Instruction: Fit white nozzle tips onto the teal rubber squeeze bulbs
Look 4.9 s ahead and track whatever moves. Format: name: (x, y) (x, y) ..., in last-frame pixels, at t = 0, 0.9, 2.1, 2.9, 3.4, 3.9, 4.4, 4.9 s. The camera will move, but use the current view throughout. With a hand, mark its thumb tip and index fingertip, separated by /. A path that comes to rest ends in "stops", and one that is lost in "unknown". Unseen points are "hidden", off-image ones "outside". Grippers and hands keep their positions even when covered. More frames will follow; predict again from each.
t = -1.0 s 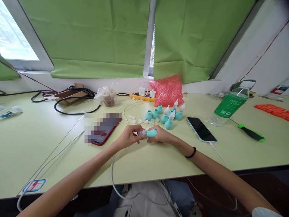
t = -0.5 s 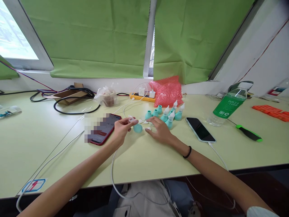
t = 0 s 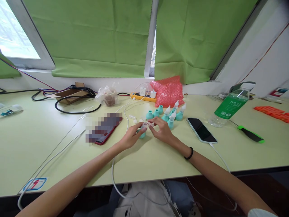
teal rubber squeeze bulb: (142, 133) (138, 131) (138, 133) (139, 136) (168, 137) (184, 125) stops
white nozzle tip: (150, 124) (147, 125) (147, 129) (146, 131) (174, 120) (189, 116) stops
translucent nozzle collar: (144, 125) (144, 127) (143, 130) (144, 133) (173, 127) hidden hidden hidden
left hand: (147, 128)/(149, 127) (146, 130)/(145, 133) (147, 133)/(145, 135) (146, 135)/(142, 134) (146, 133)/(147, 128) (144, 134)/(146, 134) (140, 134)/(142, 134) (141, 133)/(143, 127)
right hand: (150, 126)/(147, 122) (150, 124)/(149, 124) (150, 128)/(147, 127) (148, 128)/(149, 134) (172, 121)/(175, 125) (188, 110)/(192, 111) (148, 126)/(146, 123) (148, 126)/(146, 121)

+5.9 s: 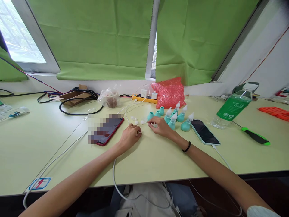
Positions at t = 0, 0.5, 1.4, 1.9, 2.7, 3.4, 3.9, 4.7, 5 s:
teal rubber squeeze bulb: (150, 116) (150, 116) (150, 116) (150, 116) (150, 116) (150, 116) (151, 117) (145, 131) (144, 131)
white nozzle tip: hidden (150, 125) (145, 127) (145, 127) (145, 126) (144, 125) (140, 124) (137, 122) (137, 121)
left hand: (140, 133)/(141, 134) (141, 134)/(144, 131) (143, 129)/(144, 127) (144, 128)/(145, 127) (144, 130)/(147, 123) (145, 129)/(143, 122) (142, 127)/(140, 121) (136, 123)/(137, 118) (134, 120)/(135, 119)
right hand: (149, 125)/(147, 125) (155, 126)/(151, 124) (146, 127)/(146, 124) (146, 126)/(146, 124) (147, 123)/(150, 122) (146, 124)/(148, 123) (149, 122)/(147, 114) (145, 129)/(146, 120) (142, 135)/(140, 125)

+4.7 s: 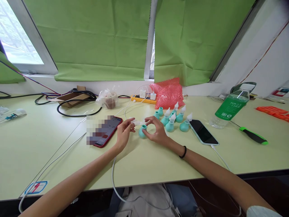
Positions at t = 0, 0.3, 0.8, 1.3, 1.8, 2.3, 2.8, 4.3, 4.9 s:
teal rubber squeeze bulb: (143, 132) (142, 132) (149, 130) (148, 130) (151, 132) (154, 135) (153, 129) (152, 126) (152, 127)
white nozzle tip: (136, 123) (135, 122) (140, 126) (141, 127) (143, 131) (144, 133) (144, 123) (141, 125) (142, 125)
left hand: (134, 124)/(136, 119) (132, 121)/(133, 120) (140, 125)/(140, 125) (142, 128)/(142, 127) (144, 131)/(144, 130) (146, 133)/(145, 131) (139, 127)/(140, 119) (138, 126)/(139, 125) (140, 127)/(141, 124)
right hand: (144, 130)/(144, 121) (140, 136)/(139, 126) (146, 131)/(145, 130) (148, 131)/(147, 130) (146, 139)/(150, 138) (149, 142)/(151, 141) (146, 129)/(148, 132) (148, 127)/(149, 128) (150, 130)/(151, 129)

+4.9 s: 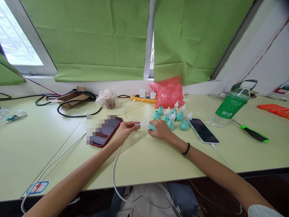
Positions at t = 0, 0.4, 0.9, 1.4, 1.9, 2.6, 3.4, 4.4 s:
teal rubber squeeze bulb: (152, 127) (151, 127) (151, 131) (151, 133) (150, 123) (142, 111) stops
white nozzle tip: (142, 125) (143, 125) (142, 129) (142, 130) (147, 112) (141, 103) (143, 103) (143, 103)
white nozzle tip: hidden hidden hidden hidden hidden (143, 121) hidden (150, 129)
left hand: (140, 126)/(141, 124) (139, 125)/(141, 126) (141, 126)/(141, 129) (142, 128)/(141, 132) (135, 120)/(141, 125) (140, 135)/(146, 136) (138, 132)/(142, 131) (142, 132)/(143, 128)
right hand: (150, 129)/(151, 128) (151, 129)/(151, 128) (149, 133)/(150, 134) (148, 138)/(150, 139) (145, 122)/(145, 123) (139, 110)/(142, 110) (142, 120)/(141, 120) (150, 128)/(151, 124)

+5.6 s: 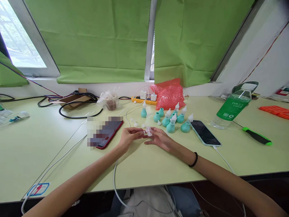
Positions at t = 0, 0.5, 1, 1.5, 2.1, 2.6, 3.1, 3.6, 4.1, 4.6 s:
white nozzle tip: (149, 131) (148, 133) (148, 134) (149, 134) (149, 135) (150, 135) (151, 136) (150, 137) (149, 135) (144, 133)
left hand: (144, 132)/(144, 130) (144, 132)/(143, 131) (145, 133)/(144, 130) (146, 134)/(147, 133) (147, 134)/(147, 133) (148, 135)/(147, 133) (149, 137)/(150, 143) (151, 141)/(151, 135) (151, 138)/(150, 135) (148, 135)/(147, 135)
right hand: (150, 130)/(147, 129) (148, 132)/(147, 132) (149, 131)/(145, 133) (149, 130)/(146, 136) (150, 131)/(146, 135) (149, 131)/(148, 137) (150, 132)/(148, 139) (150, 132)/(146, 137) (150, 130)/(145, 137) (159, 115)/(157, 115)

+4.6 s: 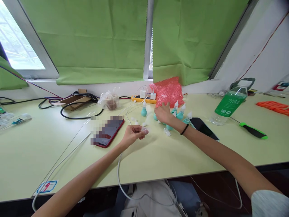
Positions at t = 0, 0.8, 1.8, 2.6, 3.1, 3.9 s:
teal rubber squeeze bulb: (156, 116) (147, 136) (151, 135) (151, 137) (156, 129) (154, 132)
white nozzle tip: (145, 131) (145, 128) (143, 132) (143, 136) (150, 120) (146, 126)
left hand: (149, 133)/(147, 133) (143, 126)/(143, 130) (145, 126)/(139, 138) (144, 128)/(141, 140) (139, 125)/(142, 124) (134, 128)/(137, 125)
right hand: (158, 113)/(157, 113) (148, 136)/(147, 133) (148, 136)/(149, 132) (146, 145)/(147, 141) (152, 125)/(151, 128) (149, 130)/(149, 131)

